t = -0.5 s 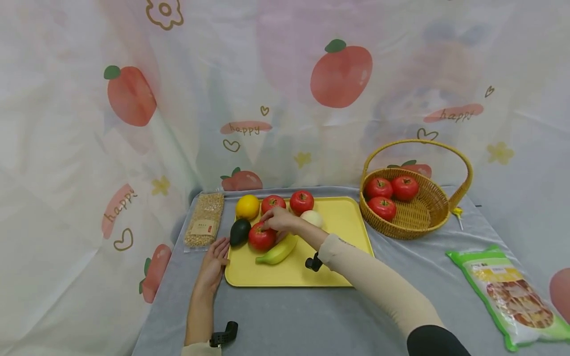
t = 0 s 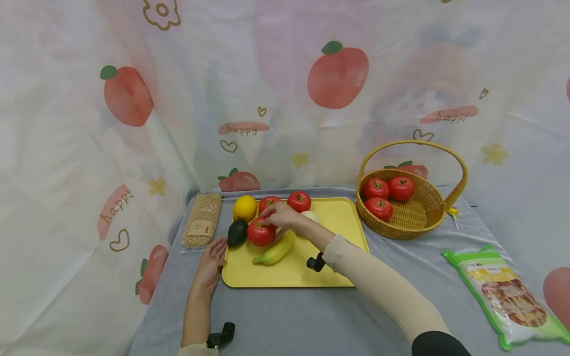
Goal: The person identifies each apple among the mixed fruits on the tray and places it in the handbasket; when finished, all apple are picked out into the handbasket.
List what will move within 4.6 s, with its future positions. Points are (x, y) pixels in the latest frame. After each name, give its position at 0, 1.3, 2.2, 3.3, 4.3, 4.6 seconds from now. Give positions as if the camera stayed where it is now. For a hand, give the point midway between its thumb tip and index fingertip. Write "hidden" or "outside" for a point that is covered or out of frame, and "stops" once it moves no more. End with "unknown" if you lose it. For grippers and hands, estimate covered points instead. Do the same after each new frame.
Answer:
red apple: (260, 232) (304, 211) (351, 200) (405, 211) (399, 217) (395, 217)
right hand: (271, 221) (316, 199) (363, 188) (414, 198) (408, 209) (405, 210)

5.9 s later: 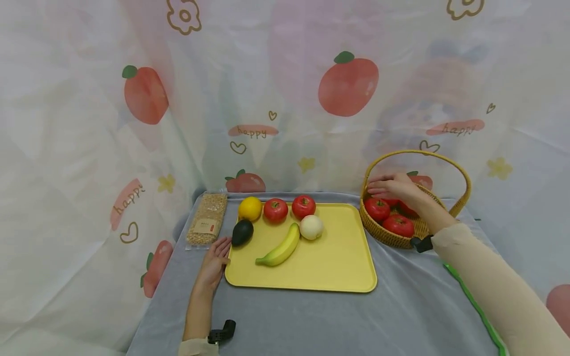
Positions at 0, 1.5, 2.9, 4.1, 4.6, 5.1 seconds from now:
red apple: (304, 207) (303, 207) (311, 201) (353, 201) (375, 202) (393, 203)
right hand: (379, 182) (318, 197) (323, 193) (365, 192) (387, 192) (404, 193)

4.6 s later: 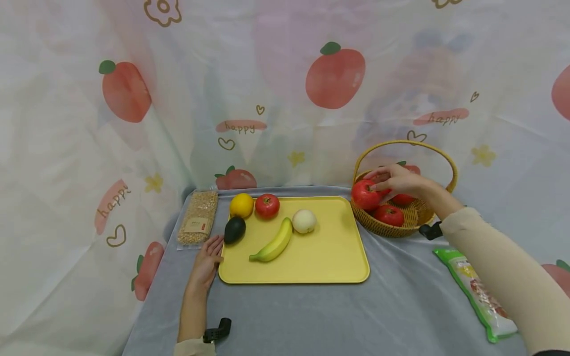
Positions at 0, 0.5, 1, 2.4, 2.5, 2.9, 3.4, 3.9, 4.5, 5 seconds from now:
red apple: (365, 194) (383, 195) (401, 196) (415, 209) stops
right hand: (377, 184) (394, 184) (412, 185) (421, 200) (422, 200) (420, 196) (406, 188) (386, 187) (364, 187) (343, 189)

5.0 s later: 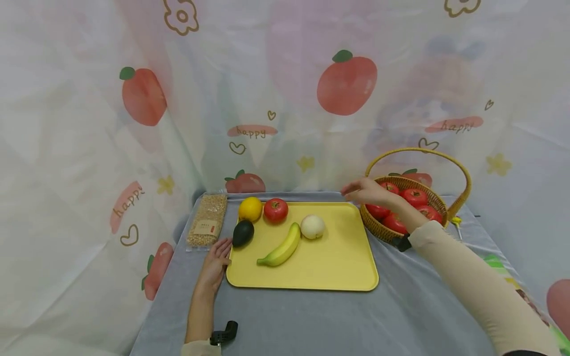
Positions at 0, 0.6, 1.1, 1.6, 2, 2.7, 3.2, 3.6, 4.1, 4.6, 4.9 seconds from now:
red apple: (275, 211) (275, 211) (275, 211) (275, 211) (275, 211) (274, 210) (273, 211) (272, 208) (276, 206) (287, 203) (296, 201)
right hand: (353, 195) (328, 197) (313, 197) (300, 198) (294, 199) (288, 203) (287, 203) (286, 200) (288, 199) (301, 195) (310, 193)

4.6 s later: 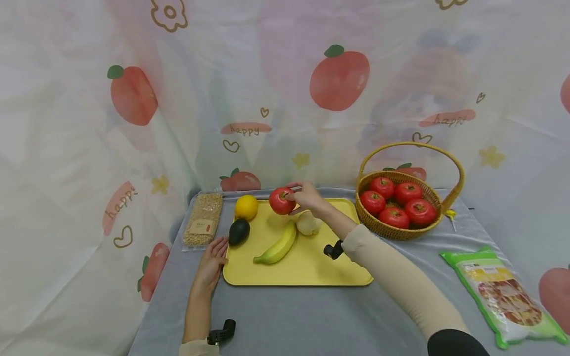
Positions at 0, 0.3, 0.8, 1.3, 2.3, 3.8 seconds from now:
red apple: (282, 201) (291, 199) (308, 196) (325, 194) (369, 192) hidden
right hand: (296, 192) (305, 190) (321, 187) (338, 185) (381, 182) unknown

